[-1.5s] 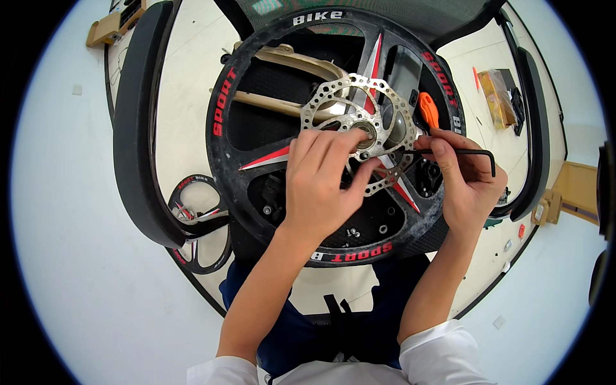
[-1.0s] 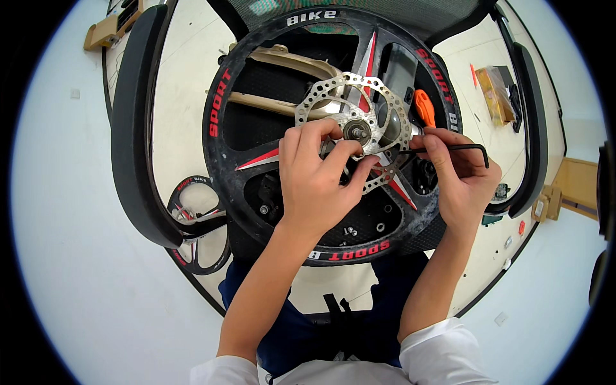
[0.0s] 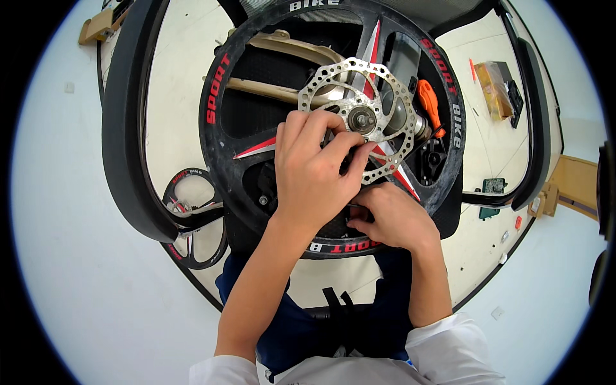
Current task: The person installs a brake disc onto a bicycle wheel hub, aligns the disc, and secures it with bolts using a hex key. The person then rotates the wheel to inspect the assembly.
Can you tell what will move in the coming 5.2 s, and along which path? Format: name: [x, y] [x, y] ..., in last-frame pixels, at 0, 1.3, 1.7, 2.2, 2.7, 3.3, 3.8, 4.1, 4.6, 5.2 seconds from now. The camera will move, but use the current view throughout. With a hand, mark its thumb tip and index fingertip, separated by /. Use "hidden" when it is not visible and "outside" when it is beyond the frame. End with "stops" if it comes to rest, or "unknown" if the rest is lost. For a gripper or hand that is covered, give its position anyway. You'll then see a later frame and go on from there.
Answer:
small silver bolt: [352, 219] [376, 131] [376, 134] [378, 132] [378, 130] [374, 126] [377, 130] stops
left hand: [359, 148]/[358, 138] [352, 147]/[360, 130] [344, 143]/[351, 125] [343, 142]/[348, 125] [342, 143]/[347, 125] [345, 236]/[350, 225] [344, 231]/[350, 215] [346, 228]/[352, 211] [343, 219]/[351, 205] [348, 222]/[354, 216]
right hand: [356, 224]/[360, 216] [383, 136]/[391, 124] [379, 140]/[389, 126] [386, 137]/[391, 127] [381, 136]/[390, 124] [376, 129]/[390, 117] [385, 135]/[391, 123] [383, 136]/[391, 123] [382, 135]/[391, 122] [378, 135]/[393, 125]

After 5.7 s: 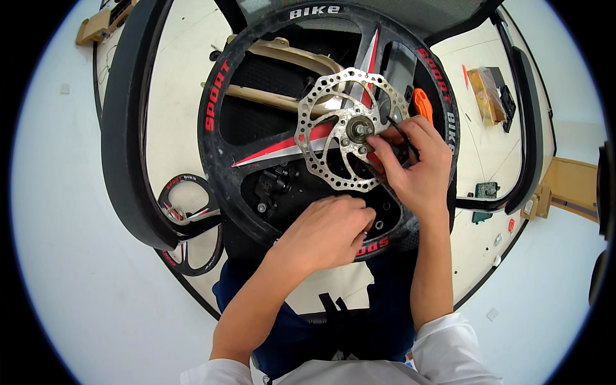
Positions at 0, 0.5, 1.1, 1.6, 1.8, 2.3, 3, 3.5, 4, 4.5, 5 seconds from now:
black L-shaped hex key: [405, 140] [401, 150] [411, 146] [371, 114] [373, 116] [368, 115] [371, 115] [370, 121] [372, 118] [364, 125] [429, 108]
small silver bolt: [366, 231] [339, 130] [341, 121] [342, 119] [341, 120] [344, 121] [340, 116] [343, 122] [338, 122] [337, 122] hidden
small silver bolt: hidden [340, 222] [340, 222] [340, 222] [340, 222] [340, 222] [340, 222] [348, 225] [356, 229] [353, 201] [356, 108]
left hand: [357, 233]/[361, 228] [329, 139]/[332, 123] [331, 127]/[343, 114] [335, 127]/[325, 88] [330, 127]/[319, 94] [311, 116]/[299, 98] [341, 227]/[334, 219] [340, 224]/[342, 219] [358, 238]/[350, 230] [351, 207]/[346, 192] [343, 115]/[350, 102]
right hand: [373, 141]/[388, 136] [372, 145]/[383, 136] [383, 144]/[393, 133] [352, 124]/[358, 116] [354, 125]/[358, 118] [351, 127]/[358, 115] [343, 125]/[358, 115] [343, 130]/[356, 119] [344, 129]/[353, 118] [339, 129]/[351, 121] [408, 99]/[412, 103]

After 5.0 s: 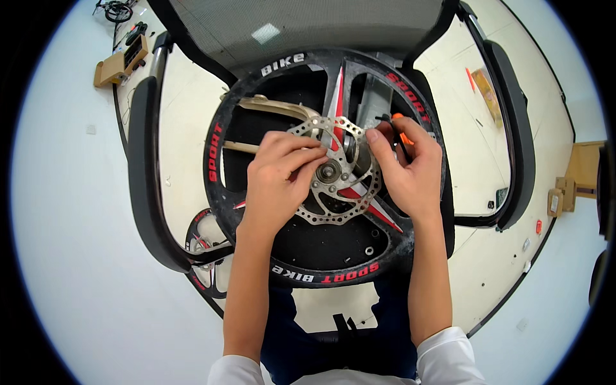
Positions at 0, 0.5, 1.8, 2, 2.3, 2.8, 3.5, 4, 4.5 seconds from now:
black L-shaped hex key: [397, 137] [357, 151] [356, 150] [357, 152] [354, 151] [357, 152] [358, 151] [359, 150] [355, 146]
left hand: [318, 158]/[320, 146] [324, 159]/[322, 137] [310, 169]/[320, 153] [312, 170]/[322, 154] [312, 171]/[322, 156] [312, 170]/[321, 153] [318, 172]/[325, 159] [313, 165]/[317, 149] [294, 149]/[289, 128]
right hand: [371, 134]/[380, 135] [341, 157]/[342, 147] [337, 160]/[340, 147] [339, 160]/[340, 150] [336, 159]/[340, 146] [341, 156]/[344, 144] [343, 154]/[344, 145] [344, 155]/[344, 143] [349, 152]/[341, 140]

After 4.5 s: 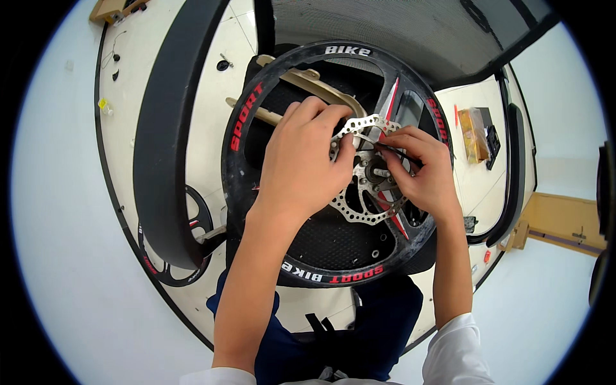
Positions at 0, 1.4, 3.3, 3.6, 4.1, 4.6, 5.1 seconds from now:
black L-shaped hex key: [397, 152] [410, 151] [409, 148] [406, 149] [404, 154] [406, 159] [399, 154]
right hand: [389, 156]/[384, 143] [395, 158]/[398, 145] [392, 154]/[391, 142] [387, 159]/[393, 146] [384, 156]/[390, 145] stops

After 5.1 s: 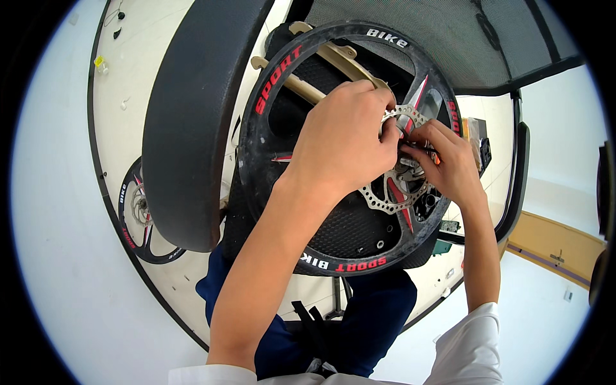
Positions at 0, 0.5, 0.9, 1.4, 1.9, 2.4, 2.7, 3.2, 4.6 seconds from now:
black L-shaped hex key: [423, 148] [424, 144] [464, 191] [447, 204] [454, 224] [455, 168] [430, 167] [430, 164] [428, 162]
small silver bolt: hidden hidden hidden hidden [427, 208] [435, 157] [408, 153] stops
left hand: [388, 119]/[384, 109] [386, 120]/[381, 109] [379, 251]/[374, 247] [375, 261]/[374, 256] [423, 202]/[424, 200] [396, 146]/[405, 136] [371, 120]/[376, 122] [377, 121]/[385, 122] [380, 120]/[384, 123]
right hand: [412, 148]/[413, 138] [409, 145]/[418, 139] [449, 183]/[450, 183] [426, 201]/[429, 199] [418, 216]/[433, 205] [435, 165]/[440, 154] [414, 163]/[417, 151] [414, 161]/[419, 150] [408, 157]/[417, 151]

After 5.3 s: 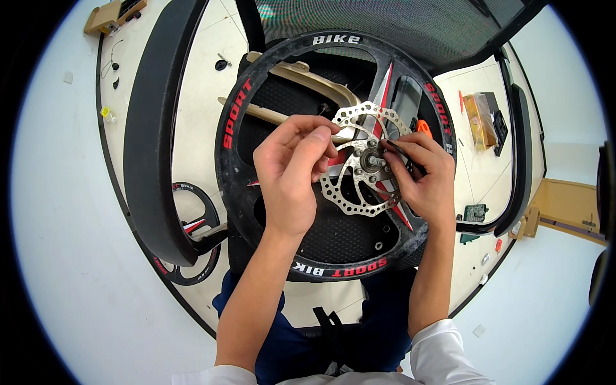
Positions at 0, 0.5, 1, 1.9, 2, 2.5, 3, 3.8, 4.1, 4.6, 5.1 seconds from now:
black L-shaped hex key: [408, 159] [411, 155] [413, 153] [416, 156] [412, 158] [409, 158] [411, 158] [412, 156] [413, 156] [429, 160] [412, 165]
right hand: [390, 157]/[391, 144] [387, 158]/[396, 148] [390, 155]/[396, 143] [391, 158]/[397, 147] [392, 157]/[395, 146] [386, 153]/[392, 145] [390, 155]/[394, 147] [390, 158]/[397, 146] [390, 158]/[400, 149] [441, 141]/[428, 138] [425, 157]/[412, 158]

